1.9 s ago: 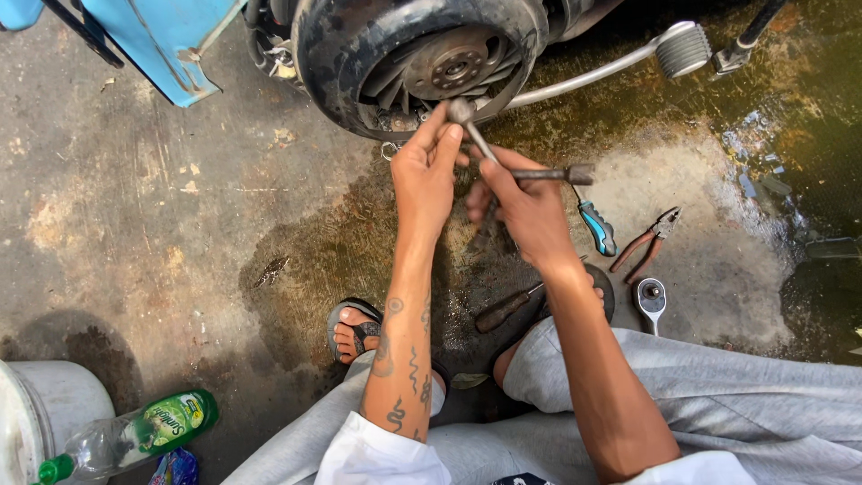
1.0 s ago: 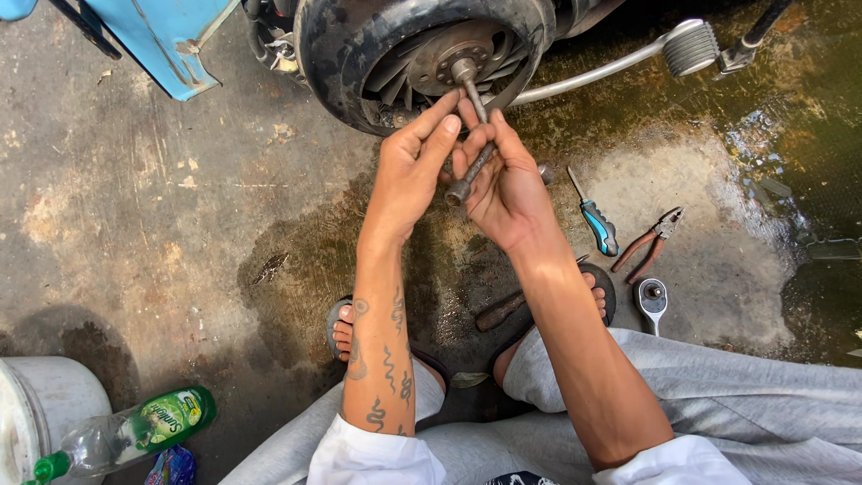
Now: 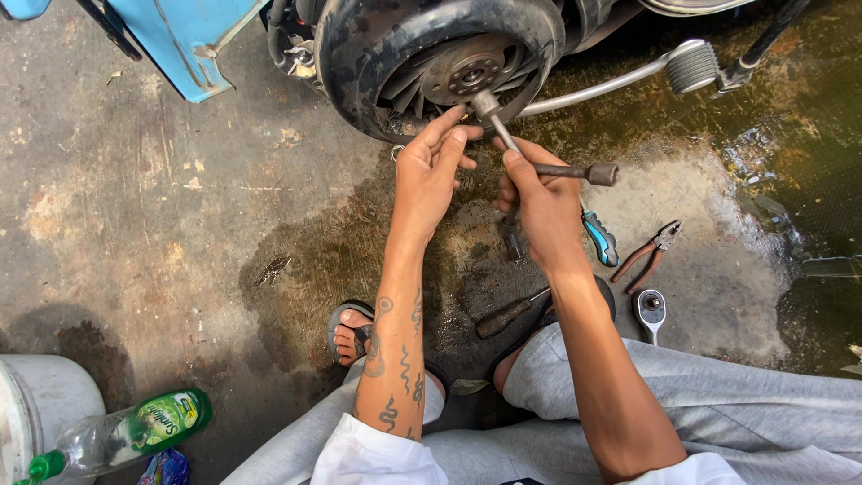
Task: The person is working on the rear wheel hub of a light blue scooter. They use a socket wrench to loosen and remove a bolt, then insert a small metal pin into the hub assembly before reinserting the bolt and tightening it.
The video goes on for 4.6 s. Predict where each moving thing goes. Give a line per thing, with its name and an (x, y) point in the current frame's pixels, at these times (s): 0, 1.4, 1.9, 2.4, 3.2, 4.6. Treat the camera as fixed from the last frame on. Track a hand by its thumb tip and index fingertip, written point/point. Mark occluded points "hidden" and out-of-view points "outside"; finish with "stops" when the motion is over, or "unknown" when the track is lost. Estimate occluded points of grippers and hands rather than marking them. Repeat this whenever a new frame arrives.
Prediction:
Y-shaped metal socket wrench: (523, 167) (511, 150) (520, 164) (535, 165) (529, 179) (513, 200)
small silver metal nut: hidden hidden (461, 98) (477, 102) (503, 158) (436, 151)
left hand: (460, 132)/(462, 109) (448, 123)/(450, 100) (454, 124)/(454, 103) (472, 100)/(472, 100) (494, 162)/(498, 149) (431, 154)/(436, 148)
right hand: (507, 155)/(499, 140) (491, 135)/(491, 116) (504, 149)/(493, 138) (521, 155)/(509, 144) (512, 157)/(507, 171) (482, 187)/(479, 192)

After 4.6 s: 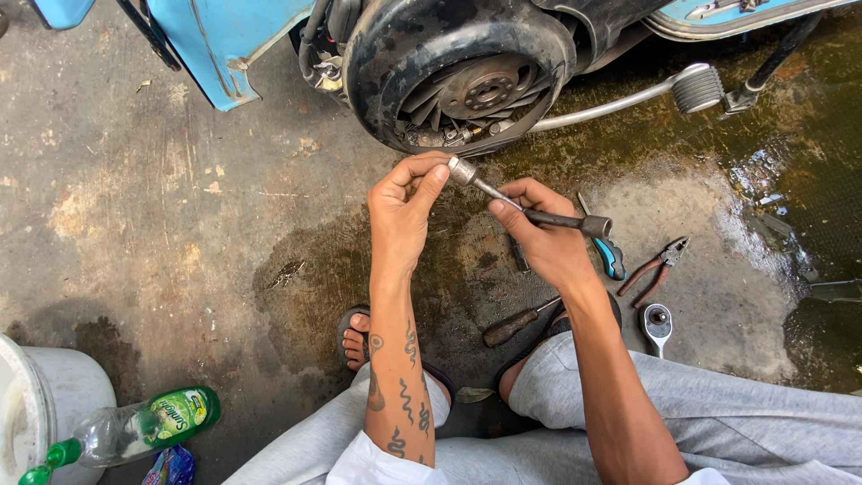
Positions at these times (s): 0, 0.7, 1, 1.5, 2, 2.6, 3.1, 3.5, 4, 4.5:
Y-shaped metal socket wrench: (523, 212) (524, 201) (525, 190) (536, 187) (545, 194) (529, 179) (529, 170) (525, 167) (521, 163) (518, 161)
small silver metal nut: (451, 163) (478, 145) (483, 124) hidden hidden hidden hidden hidden hidden hidden
left hand: (446, 166)/(451, 160) (466, 149)/(476, 143) (473, 125)/(479, 118) (473, 136)/(476, 130) (479, 153)/(482, 143) (480, 118)/(482, 115) (477, 115)/(480, 108) stops
right hand: (493, 198)/(490, 203) (510, 191)/(498, 189) (514, 173)/(499, 177) (522, 171)/(512, 177) (530, 186)/(524, 195) (520, 165)/(508, 170) (519, 155)/(507, 160) (517, 147)/(505, 149) stops

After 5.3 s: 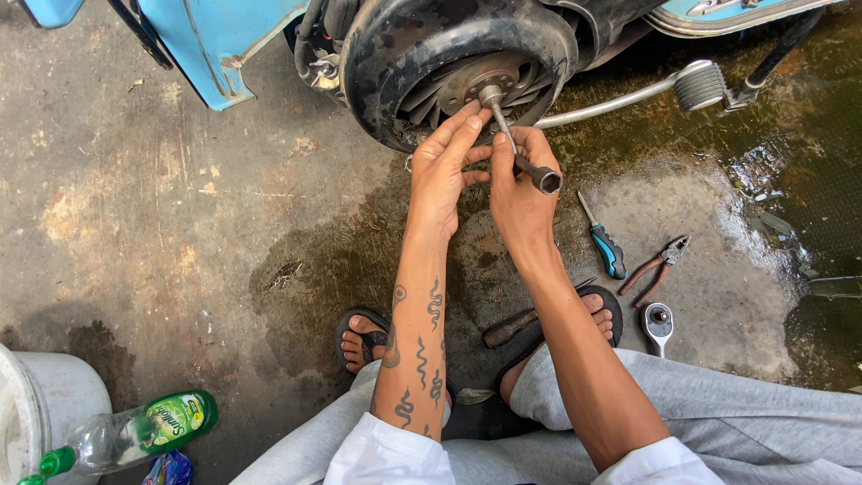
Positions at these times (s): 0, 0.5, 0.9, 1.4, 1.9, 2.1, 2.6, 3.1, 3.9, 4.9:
left hand: (481, 121)/(478, 104) (472, 120)/(474, 106) (476, 128)/(480, 115) (477, 126)/(483, 112) (474, 126)/(482, 111) (474, 125)/(481, 111) (469, 125)/(477, 109) (463, 124)/(472, 109) (474, 125)/(480, 110) (468, 129)/(477, 115)
right hand: (508, 133)/(500, 136) (509, 130)/(492, 137) (511, 143)/(494, 151) (510, 140)/(503, 146) (506, 142)/(503, 144) (505, 144)/(505, 146) (505, 135)/(496, 145) (506, 139)/(485, 147) (505, 143)/(501, 154) (503, 150)/(489, 158)

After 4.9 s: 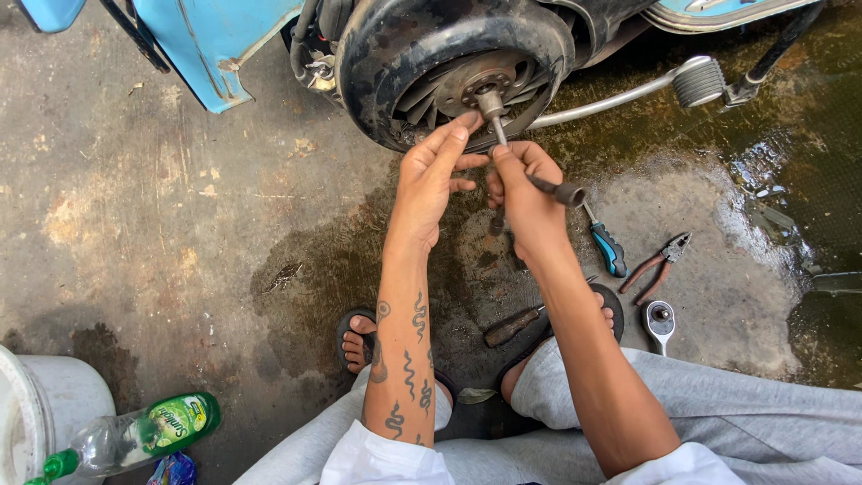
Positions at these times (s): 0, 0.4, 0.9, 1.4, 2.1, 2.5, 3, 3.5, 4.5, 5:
Y-shaped metal socket wrench: (513, 168) (513, 162) (510, 154) (509, 149) (515, 168) (515, 159) (510, 153) (514, 150) (513, 160) (510, 148)
right hand: (501, 149)/(486, 157) (501, 146)/(497, 155) (499, 147)/(502, 155) (495, 134)/(486, 140) (501, 149)/(491, 161) (503, 142)/(498, 150) (500, 142)/(505, 148) (503, 135)/(499, 145) (500, 143)/(501, 151) (501, 131)/(501, 138)

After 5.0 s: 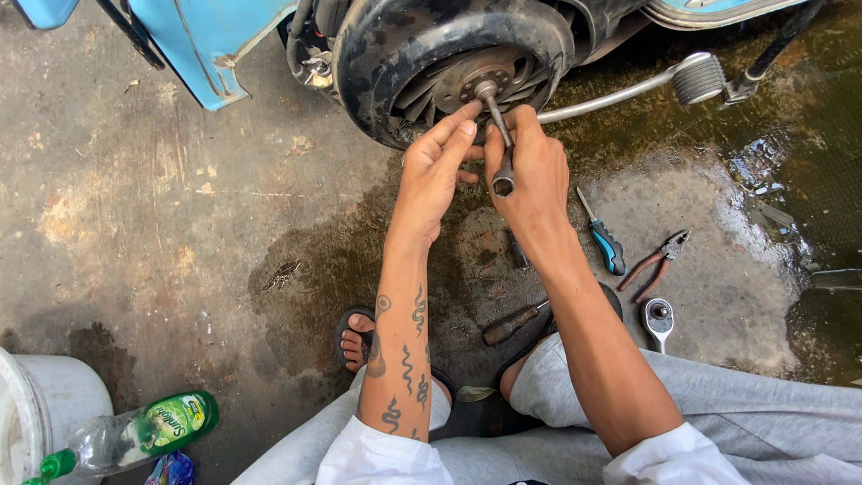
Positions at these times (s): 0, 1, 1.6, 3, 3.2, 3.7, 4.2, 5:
Y-shaped metal socket wrench: (509, 147) (515, 168) (510, 151) (512, 154) (510, 147) (506, 147) (511, 161) (505, 145)
right hand: (499, 130)/(500, 136) (498, 152)/(487, 162) (502, 133)/(496, 142) (501, 138)/(494, 147) (499, 131)/(496, 140) (493, 122)/(481, 133) (497, 144)/(489, 157) (490, 124)/(479, 134)

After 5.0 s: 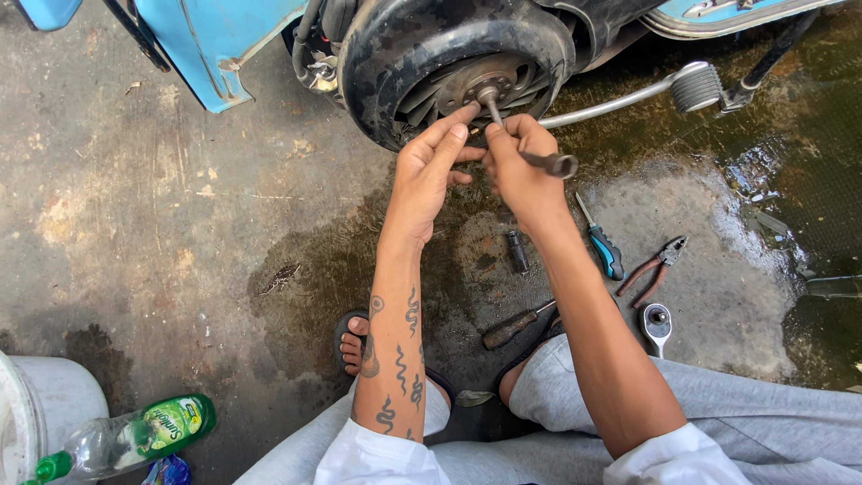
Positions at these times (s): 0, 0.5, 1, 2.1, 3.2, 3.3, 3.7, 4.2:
right hand: (494, 127)/(483, 137) (502, 144)/(483, 153) (506, 143)/(496, 152) (497, 127)/(485, 136) (505, 140)/(499, 149) stops

